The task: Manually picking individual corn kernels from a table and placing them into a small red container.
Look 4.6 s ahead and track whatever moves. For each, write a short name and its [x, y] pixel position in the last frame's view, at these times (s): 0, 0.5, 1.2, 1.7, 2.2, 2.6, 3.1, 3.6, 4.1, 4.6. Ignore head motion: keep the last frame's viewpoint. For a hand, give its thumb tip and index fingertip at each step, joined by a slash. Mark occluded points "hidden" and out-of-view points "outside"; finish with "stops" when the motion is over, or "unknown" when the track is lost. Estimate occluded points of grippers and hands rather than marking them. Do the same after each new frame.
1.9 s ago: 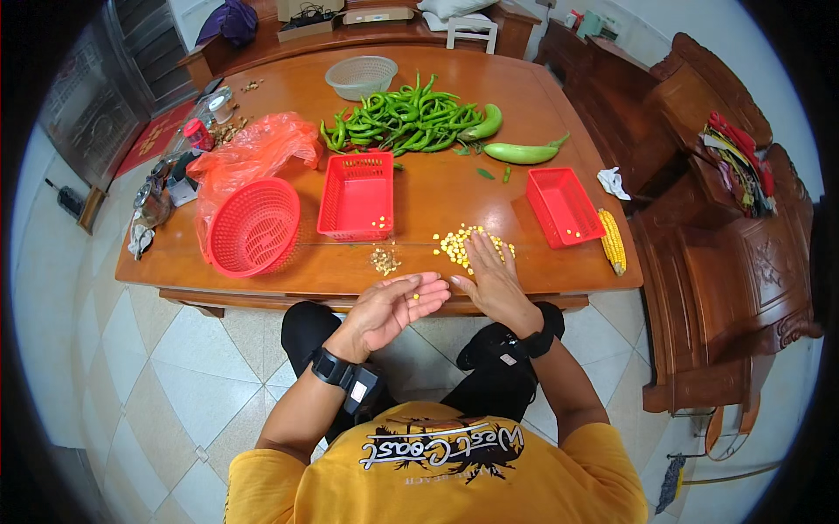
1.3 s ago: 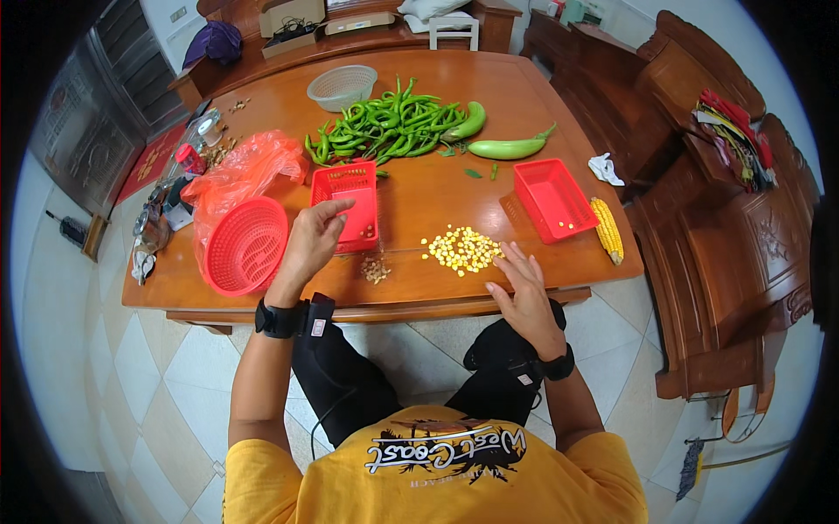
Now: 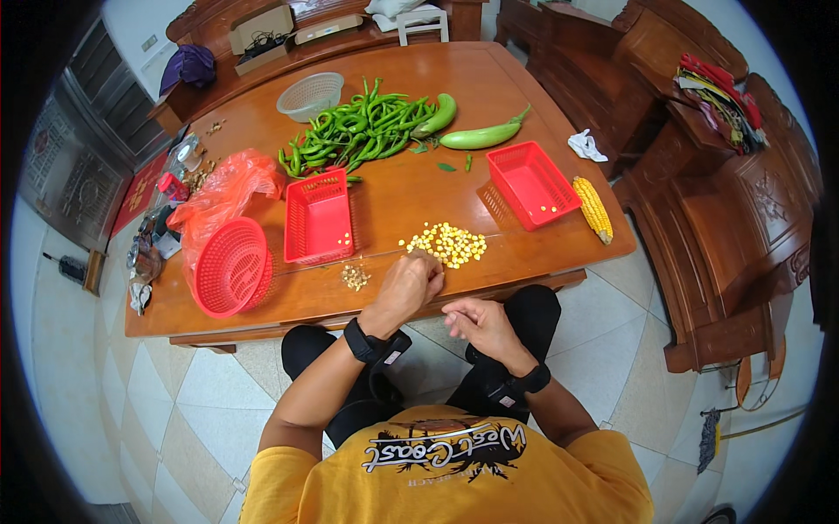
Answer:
left hand: [437, 277]/[435, 274] [454, 318]/[454, 305] [440, 326]/[438, 314] [436, 333]/[434, 327] [427, 324]/[434, 322] [426, 323]/[434, 321] [424, 315]/[435, 315] [418, 288]/[439, 288] [346, 250]/[367, 244] [363, 235]/[362, 223]
right hand: [452, 314]/[445, 308] [466, 297]/[444, 296] [558, 199]/[545, 187] [518, 228]/[514, 220] [470, 251]/[467, 242] [462, 240]/[456, 229] [457, 243]/[456, 235] [436, 289]/[430, 280] [459, 286]/[459, 280] [473, 297]/[475, 291]

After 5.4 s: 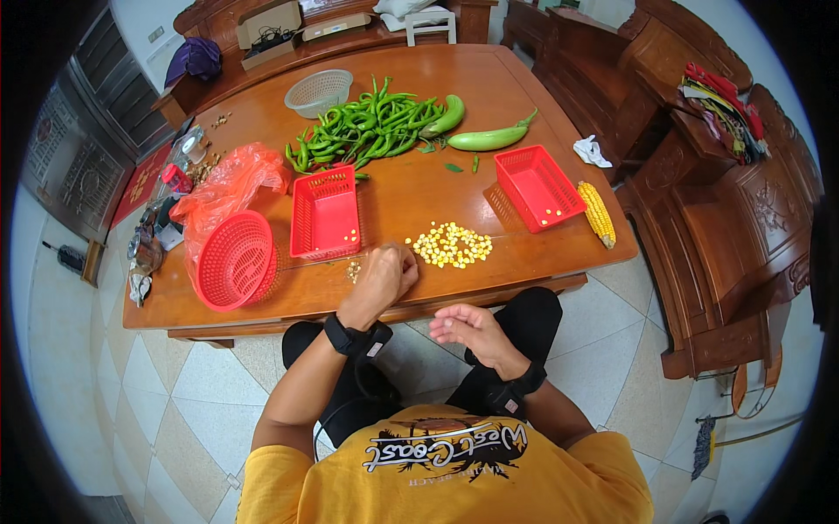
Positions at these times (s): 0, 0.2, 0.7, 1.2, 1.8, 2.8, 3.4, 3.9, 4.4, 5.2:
yellow corn kernel: hidden hidden hidden hidden hidden hidden hidden hidden [444, 262] [384, 242]
left hand: [412, 266]/[408, 263] [431, 290]/[427, 286] [454, 334]/[458, 320] [442, 328]/[440, 313] [438, 327]/[435, 317] [437, 321]/[440, 322] [435, 323]/[439, 324] [434, 322]/[437, 323] [425, 312]/[435, 313] [338, 235]/[354, 220]
right hand: [444, 323]/[435, 319] [458, 303]/[441, 303] [462, 312]/[445, 309] [556, 211]/[537, 202] [502, 249]/[500, 239] [478, 257]/[470, 247] [481, 260]/[475, 250] [458, 261]/[453, 251] [451, 267]/[446, 257] [469, 292]/[470, 285]

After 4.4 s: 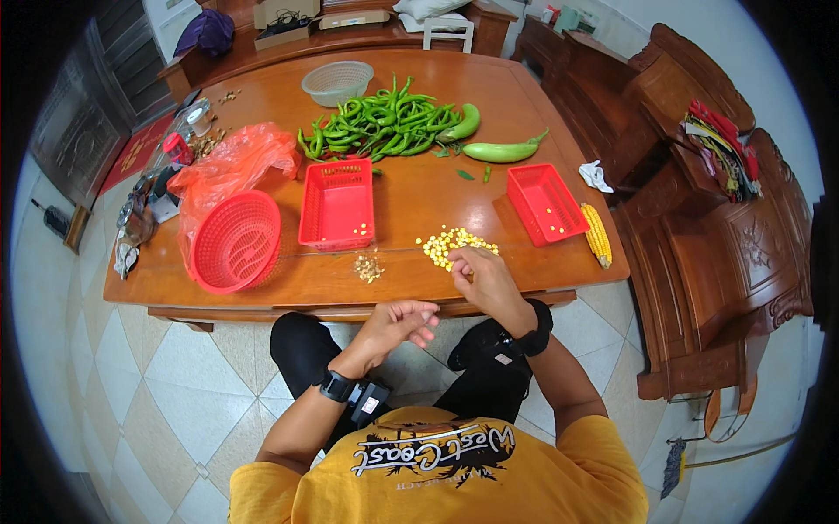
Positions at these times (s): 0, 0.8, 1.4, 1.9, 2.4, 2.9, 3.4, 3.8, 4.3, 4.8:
yellow corn kernel: [450, 266] [393, 240] [349, 220] stops
left hand: [429, 313]/[437, 315] [351, 227]/[369, 213] [405, 250]/[410, 239] [446, 268]/[444, 260] [447, 265]/[445, 262] [467, 323]/[469, 310] [449, 315]/[448, 309] [440, 317]/[439, 312] [431, 319]/[430, 314] [425, 311]/[431, 306]
right hand: [456, 271]/[454, 261] [473, 297]/[474, 291] [478, 299]/[480, 292] [455, 325]/[450, 318] [456, 323]/[448, 318] [471, 310]/[454, 305] [542, 255]/[532, 242] [541, 227]/[539, 212] [451, 221]/[447, 214] [448, 223]/[446, 223]

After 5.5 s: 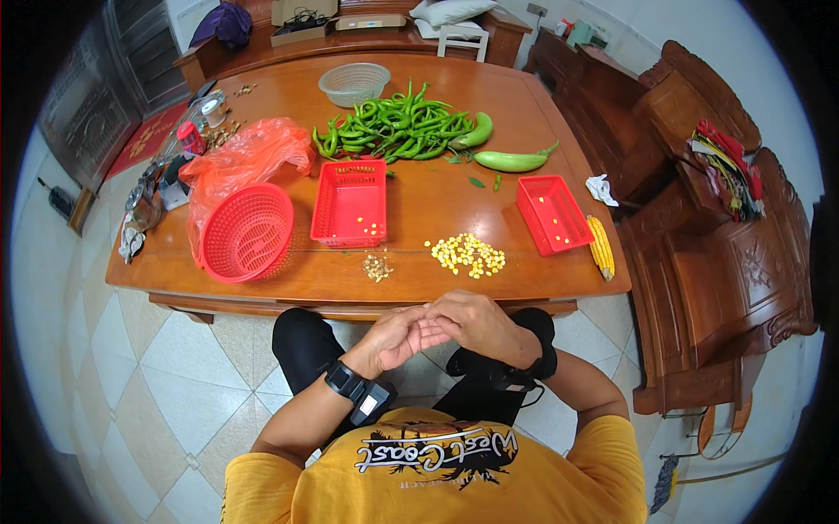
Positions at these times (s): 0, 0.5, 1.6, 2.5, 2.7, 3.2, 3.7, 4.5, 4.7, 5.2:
left hand: [425, 305]/[442, 312] [378, 233]/[390, 226] [436, 268]/[436, 261] [452, 318]/[454, 308] [445, 316]/[446, 308] [444, 325]/[443, 317] [444, 333]/[444, 327] [434, 297]/[454, 302] [421, 291]/[440, 289] [356, 216]/[364, 200]
right hand: [442, 322]/[433, 314] [480, 311]/[478, 305] [465, 330]/[461, 325] [504, 299]/[494, 285] [564, 250]/[551, 233] [537, 251]/[534, 237] [489, 251]/[485, 239] [449, 309]/[447, 295] [459, 305]/[459, 293] [490, 291]/[492, 282]

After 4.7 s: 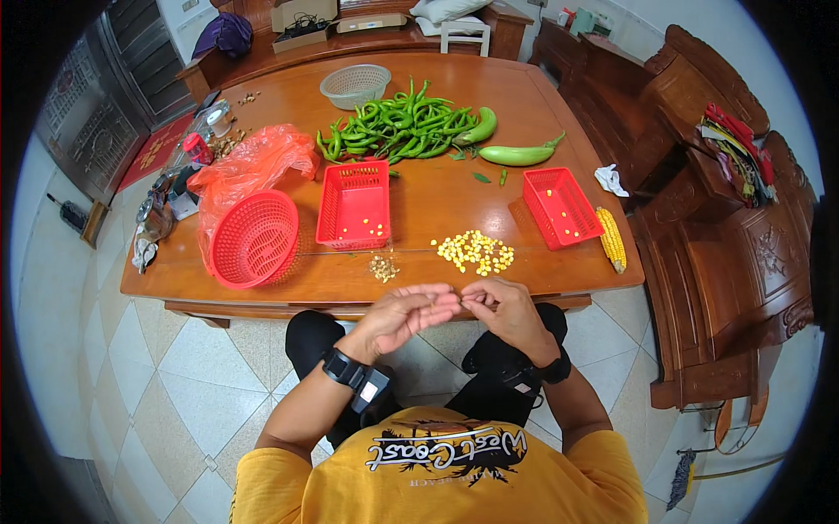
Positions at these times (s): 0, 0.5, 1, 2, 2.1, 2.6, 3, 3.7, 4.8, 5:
left hand: [429, 289]/[448, 287] [360, 218]/[368, 202] [459, 272]/[460, 264] [471, 319]/[473, 304] [465, 316]/[465, 303] [456, 326]/[455, 316] [451, 327]/[450, 318] [451, 327]/[450, 318] [438, 284]/[457, 281] [389, 241]/[404, 224]
right hand: [467, 303]/[467, 291] [499, 288]/[500, 279] [485, 315]/[483, 309] [510, 299]/[500, 291] [553, 263]/[543, 253] [531, 245]/[529, 229] [506, 248]/[496, 233] [499, 247]/[491, 239] [470, 293]/[467, 278] [487, 289]/[487, 280]

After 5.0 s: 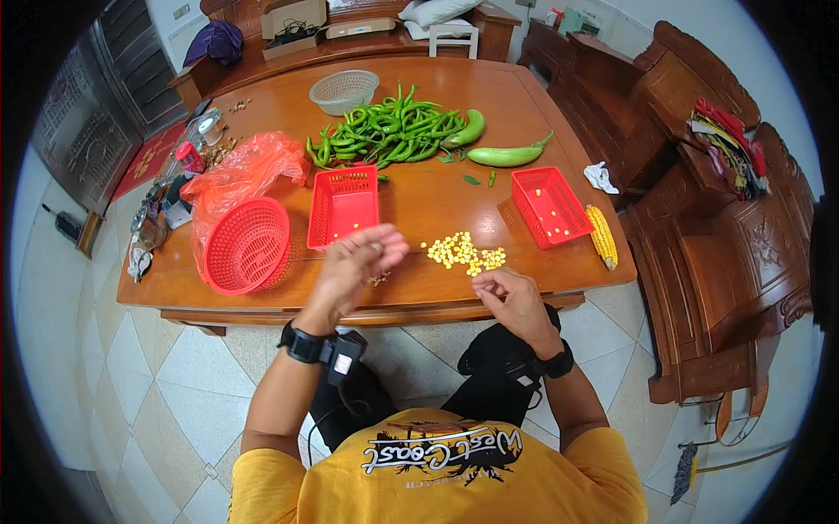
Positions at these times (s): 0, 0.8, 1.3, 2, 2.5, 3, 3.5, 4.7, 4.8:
left hand: [379, 245]/[393, 228] [435, 265]/[436, 259] [442, 267]/[440, 261] [461, 308]/[461, 303] [463, 321]/[465, 310] [448, 326]/[450, 320] [449, 329]/[451, 324] [439, 286]/[460, 294] [437, 286]/[458, 294]
right hand: [477, 290]/[478, 280] [485, 315]/[485, 307] [470, 330]/[468, 322] [476, 311]/[457, 308] [514, 294]/[505, 281] [569, 225]/[567, 208] [491, 251]/[487, 243] [454, 303]/[449, 290] [455, 303]/[451, 291]

